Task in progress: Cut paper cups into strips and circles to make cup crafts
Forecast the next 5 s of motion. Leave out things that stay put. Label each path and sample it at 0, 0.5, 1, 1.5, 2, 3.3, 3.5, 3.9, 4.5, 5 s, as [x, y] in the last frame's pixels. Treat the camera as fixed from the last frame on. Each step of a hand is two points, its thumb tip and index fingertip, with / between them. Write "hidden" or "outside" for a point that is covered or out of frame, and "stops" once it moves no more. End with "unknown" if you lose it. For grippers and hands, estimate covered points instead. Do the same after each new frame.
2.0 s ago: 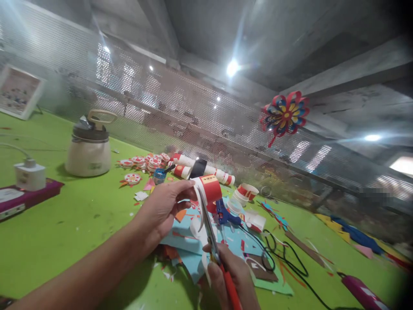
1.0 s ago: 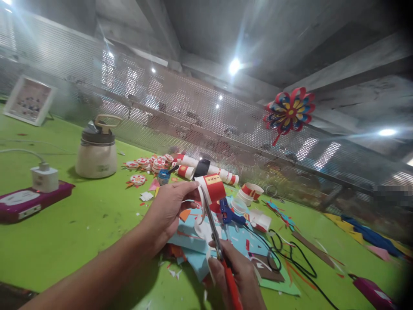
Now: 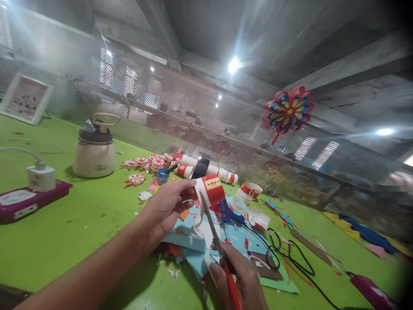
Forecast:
left hand: [197, 183]/[197, 185] [199, 184]/[196, 187] [200, 185]/[199, 190] [201, 185]/[199, 193] [194, 183]/[193, 186] [199, 184]/[195, 192] [201, 184]/[195, 193] [205, 186]/[199, 196] [205, 185]/[199, 195] [197, 182]/[198, 189]

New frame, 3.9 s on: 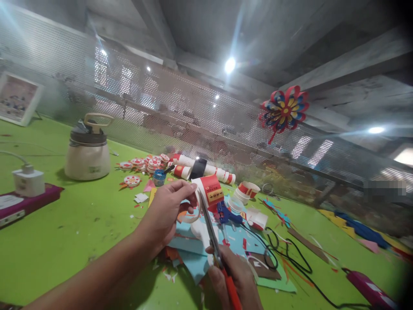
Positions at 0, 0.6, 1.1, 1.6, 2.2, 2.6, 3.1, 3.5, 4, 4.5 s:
left hand: [200, 187]/[194, 197] [201, 187]/[195, 197] [193, 183]/[194, 191] [195, 188]/[193, 190] [199, 187]/[191, 196] [199, 187]/[190, 196] [199, 187]/[191, 198] [193, 183]/[192, 188] [196, 185]/[194, 190] [198, 184]/[193, 194]

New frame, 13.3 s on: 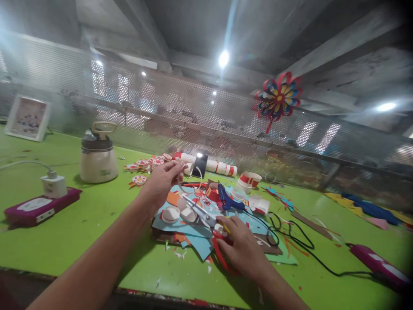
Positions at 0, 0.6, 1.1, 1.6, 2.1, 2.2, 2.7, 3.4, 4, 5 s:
scissors with red and yellow handles: [214, 227] [211, 246] [204, 261] stops
white paper cup rim strip: [194, 171] [191, 170] [192, 179] [219, 201] [215, 207] [214, 208] [219, 210] [223, 213] [229, 204] [231, 206]
left hand: [187, 164]/[187, 167] [192, 168]/[192, 172] [186, 161]/[189, 164] [209, 183]/[213, 185] [209, 183]/[211, 184] [213, 189]/[215, 190] [220, 207]/[219, 217] [227, 213]/[217, 229] [226, 226]/[226, 230] [226, 208]/[225, 219]
right hand: [222, 237]/[215, 220] [225, 262]/[216, 235] [214, 272]/[207, 258] [230, 223]/[226, 225] [238, 215]/[228, 215] [238, 208]/[230, 219] [226, 210]/[226, 223] [225, 213]/[228, 227] [246, 195]/[239, 207] [243, 197]/[237, 204]

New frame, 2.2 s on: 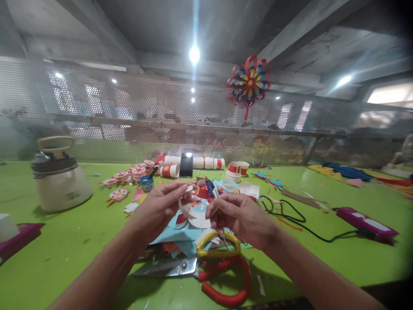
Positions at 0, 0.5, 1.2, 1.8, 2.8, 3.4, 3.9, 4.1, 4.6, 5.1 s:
white paper cup rim strip: [194, 209] [203, 209] [207, 212] [213, 200] [216, 202] [213, 201] [212, 199] [212, 200] [203, 195] [199, 192]
left hand: [191, 188]/[194, 189] [203, 206]/[204, 217] [210, 211]/[203, 231] [211, 225]/[213, 229] [210, 206]/[211, 218] [207, 200]/[210, 217] [204, 200]/[208, 211] [203, 200]/[207, 210] [193, 192]/[194, 200] [188, 192]/[191, 197]
right hand: [218, 203]/[212, 217] [209, 207]/[213, 222] [209, 211]/[215, 225] [228, 186]/[224, 200] [226, 189]/[222, 197] [222, 200]/[222, 211] [222, 200]/[221, 212] [222, 202]/[220, 212] [228, 201]/[221, 195] [218, 279]/[210, 268]

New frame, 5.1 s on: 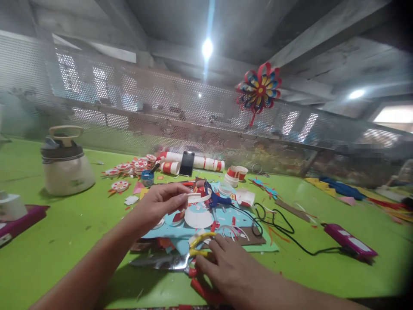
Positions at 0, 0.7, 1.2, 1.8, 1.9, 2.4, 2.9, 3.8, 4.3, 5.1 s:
scissors with red and yellow handles: [188, 263] [201, 252] [236, 217] [235, 229] [235, 230] [237, 231] [236, 232] [224, 222] [226, 222] [231, 219]
white paper cup rim strip: [199, 197] [180, 179] [176, 180] [179, 197] [179, 198] [177, 197] [180, 202] [191, 182] [191, 182] [185, 186]
left hand: [189, 197]/[191, 201] [169, 179]/[170, 184] [164, 178]/[166, 183] [174, 197]/[174, 202] [174, 197]/[175, 202] [172, 198]/[174, 203] [176, 202]/[176, 210] [188, 186]/[191, 192] [190, 185]/[192, 190] [181, 183]/[182, 191]
right hand: [207, 277]/[200, 266] [226, 258]/[203, 246] [230, 229]/[221, 208] [233, 242]/[221, 219] [235, 244]/[221, 221] [237, 244]/[221, 223] [232, 248]/[219, 224] [218, 230]/[208, 220] [217, 232]/[210, 223] [226, 229]/[218, 217]

